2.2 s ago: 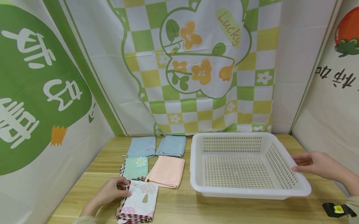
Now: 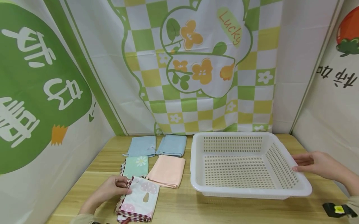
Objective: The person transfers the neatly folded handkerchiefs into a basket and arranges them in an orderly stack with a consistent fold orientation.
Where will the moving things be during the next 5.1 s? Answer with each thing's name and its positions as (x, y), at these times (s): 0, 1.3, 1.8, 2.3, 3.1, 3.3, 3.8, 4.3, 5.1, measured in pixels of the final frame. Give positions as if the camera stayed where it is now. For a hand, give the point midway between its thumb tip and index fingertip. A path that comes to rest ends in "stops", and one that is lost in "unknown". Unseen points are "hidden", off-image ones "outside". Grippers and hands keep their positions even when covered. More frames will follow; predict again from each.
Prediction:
white mushroom-print handkerchief with checkered trim: (139, 198) (141, 196) (142, 191) (143, 186) (147, 177) (147, 175) (149, 171) (151, 166) (157, 160)
left hand: (128, 185) (132, 181) (131, 177) (132, 174) (135, 167) (136, 166) (137, 162) (139, 158) (145, 151)

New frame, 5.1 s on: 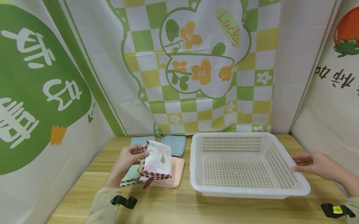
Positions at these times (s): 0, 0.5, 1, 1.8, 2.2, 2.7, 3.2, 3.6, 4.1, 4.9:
white mushroom-print handkerchief with checkered trim: (156, 160) (161, 156) (162, 152) (166, 148) (170, 145) (175, 143) (183, 141) (188, 141) (194, 140) (204, 139)
left hand: (144, 152) (148, 147) (149, 144) (153, 139) (157, 136) (162, 134) (169, 132) (175, 132) (181, 131) (191, 130)

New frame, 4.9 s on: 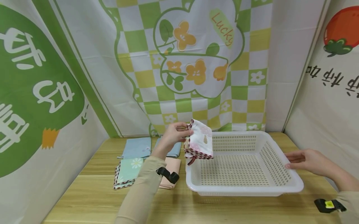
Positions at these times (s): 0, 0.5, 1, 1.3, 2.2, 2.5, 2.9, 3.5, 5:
white mushroom-print handkerchief with checkered trim: (200, 139) (206, 140) (210, 141) (212, 141) (219, 143) (222, 144) (226, 146) (232, 151) (237, 160)
left hand: (187, 130) (193, 130) (197, 131) (199, 131) (207, 133) (210, 133) (214, 135) (219, 139) (225, 148)

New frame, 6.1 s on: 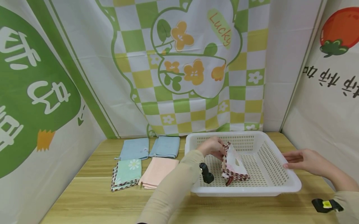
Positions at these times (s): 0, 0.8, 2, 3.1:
left hand: (219, 151) (217, 151) (212, 145) (207, 142)

